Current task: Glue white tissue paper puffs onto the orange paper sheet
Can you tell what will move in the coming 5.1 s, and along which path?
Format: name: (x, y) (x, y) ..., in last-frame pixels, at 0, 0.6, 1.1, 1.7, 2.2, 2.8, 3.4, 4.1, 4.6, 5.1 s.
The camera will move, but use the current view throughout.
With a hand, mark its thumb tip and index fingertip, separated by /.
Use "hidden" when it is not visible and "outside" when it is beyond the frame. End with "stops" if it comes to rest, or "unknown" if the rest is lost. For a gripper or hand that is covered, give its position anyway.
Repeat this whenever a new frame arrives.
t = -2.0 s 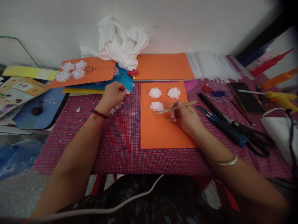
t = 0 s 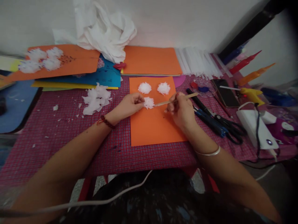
thin wooden stick: (176, 100) (170, 102) (170, 102) (169, 102) (170, 102) (166, 104) (166, 106) (169, 103) (170, 103) (172, 101)
small white tissue piece: hidden hidden hidden hidden (122, 88) (136, 110) (146, 108) (147, 105) hidden hidden
left hand: (144, 106)/(145, 105) (103, 90)/(106, 87) (103, 80)/(103, 83) (103, 84)/(94, 91) (121, 87)/(118, 86) (137, 108)/(136, 109) (147, 105)/(145, 106) (138, 97)/(138, 97) (106, 90)/(104, 89) (138, 102)/(133, 102)
right hand: (178, 91)/(172, 102) (168, 94)/(166, 103) (168, 94)/(166, 103) (166, 95)/(165, 104) (168, 95)/(167, 104) (163, 98)/(162, 105) (162, 101)/(161, 110) (170, 94)/(169, 103) (167, 96)/(165, 105) (167, 94)/(166, 104)

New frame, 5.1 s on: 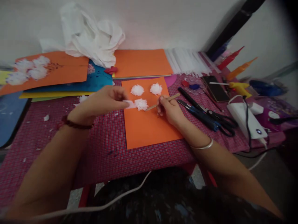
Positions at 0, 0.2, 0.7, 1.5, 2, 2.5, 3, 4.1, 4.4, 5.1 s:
thin wooden stick: (163, 101) (162, 102) (162, 103) (152, 113) (159, 104) (156, 109) (156, 108) (158, 108) (156, 110) (160, 103)
small white tissue piece: (129, 105) (141, 117) (143, 111) (141, 106) (140, 107) hidden hidden hidden hidden hidden
small white tissue piece: hidden hidden hidden hidden hidden hidden (97, 101) (116, 98) (125, 102) (135, 109)
left hand: (131, 105)/(125, 105) (142, 117)/(137, 119) (144, 111)/(137, 113) (138, 104)/(134, 110) (107, 80)/(106, 85) (94, 102)/(99, 98) (101, 106)/(103, 103) (121, 96)/(117, 99) (128, 100)/(126, 102) (135, 109)/(138, 108)
right hand: (158, 95)/(158, 105) (157, 95)/(157, 104) (158, 95)/(159, 105) (148, 115)/(151, 119) (155, 100)/(156, 108) (151, 106)/(153, 114) (151, 106)/(152, 113) (153, 106)/(154, 113) (150, 110)/(152, 116) (158, 99)/(157, 105)

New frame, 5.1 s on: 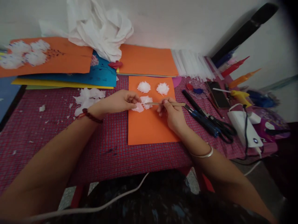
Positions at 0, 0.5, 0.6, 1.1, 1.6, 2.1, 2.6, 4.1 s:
thin wooden stick: (165, 104) (160, 110) (159, 112) (150, 121) (169, 105) (152, 119) (149, 121) (179, 99)
small white tissue piece: (138, 108) (141, 106) (140, 106) (142, 104) (142, 103) (142, 103) (143, 102) (147, 101)
left hand: (138, 108)/(141, 106) (138, 104)/(140, 103) (138, 104)/(140, 103) (139, 105)/(138, 105) (138, 103)/(139, 103) (137, 102)/(139, 103) (137, 103)/(139, 103) (146, 102)/(146, 99)
right hand: (163, 99)/(161, 105) (157, 108)/(156, 114) (155, 110)/(154, 115) (149, 121)/(146, 123) (166, 100)/(164, 108) (149, 118)/(147, 121) (147, 122)/(146, 124) (182, 90)/(173, 99)

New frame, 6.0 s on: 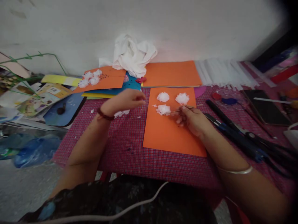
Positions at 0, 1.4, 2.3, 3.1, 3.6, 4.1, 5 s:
thin wooden stick: (181, 111) (180, 109) (182, 109) (188, 108) (185, 109) (186, 111) (191, 109)
small white tissue piece: hidden (136, 112) (167, 117) (165, 115) (165, 113) (163, 111) (162, 112)
left hand: (145, 104)/(144, 103) (139, 109)/(138, 105) (162, 117)/(162, 118) (160, 114)/(160, 113) (162, 113)/(161, 112) (159, 109)/(158, 109) (154, 107)/(154, 108)
right hand: (177, 106)/(178, 110) (180, 105)/(178, 109) (180, 103)/(179, 108) (185, 101)/(185, 107) (181, 103)/(181, 109) (178, 106)/(178, 111) (188, 104)/(186, 109)

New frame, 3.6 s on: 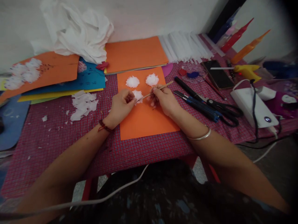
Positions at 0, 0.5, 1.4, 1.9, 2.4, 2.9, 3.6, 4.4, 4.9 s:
thin wooden stick: (156, 91) (156, 93) (160, 89) (152, 97) (156, 92) (160, 85) (174, 76) (181, 108) (183, 106)
left hand: (134, 100)/(133, 100) (131, 97)/(130, 98) (125, 96)/(125, 97) (123, 100)/(127, 94) (120, 101)/(125, 93) (143, 96)/(141, 91) (141, 140)/(142, 128) (133, 114)/(134, 109) (132, 119)/(137, 113)
right hand: (150, 86)/(152, 92) (146, 89)/(149, 95) (156, 84)/(156, 90) (145, 96)/(148, 101) (150, 90)/(152, 95) (156, 81)/(156, 87) (170, 72)/(169, 75) (179, 101)/(177, 104) (181, 103)/(179, 104)

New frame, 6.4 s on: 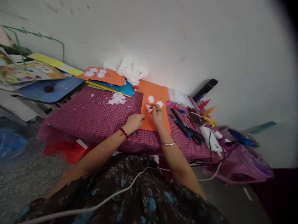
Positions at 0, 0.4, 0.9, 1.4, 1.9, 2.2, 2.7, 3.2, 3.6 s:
thin wooden stick: (156, 108) (157, 108) (157, 108) (157, 108) (157, 108) (162, 108) (158, 108) (162, 107) (167, 107)
left hand: (142, 119)/(143, 121) (142, 119)/(143, 121) (142, 119)/(143, 121) (142, 120)/(143, 120) (141, 119)/(143, 120) (141, 119)/(143, 120) (142, 119)/(143, 120) (141, 120)/(143, 120) (136, 120)/(136, 116)
right hand: (154, 105)/(150, 106) (155, 107)/(152, 109) (155, 107)/(153, 109) (156, 107)/(153, 109) (155, 107)/(153, 109) (159, 105)/(155, 107) (155, 107)/(153, 109) (158, 106)/(156, 107) (165, 104)/(163, 106)

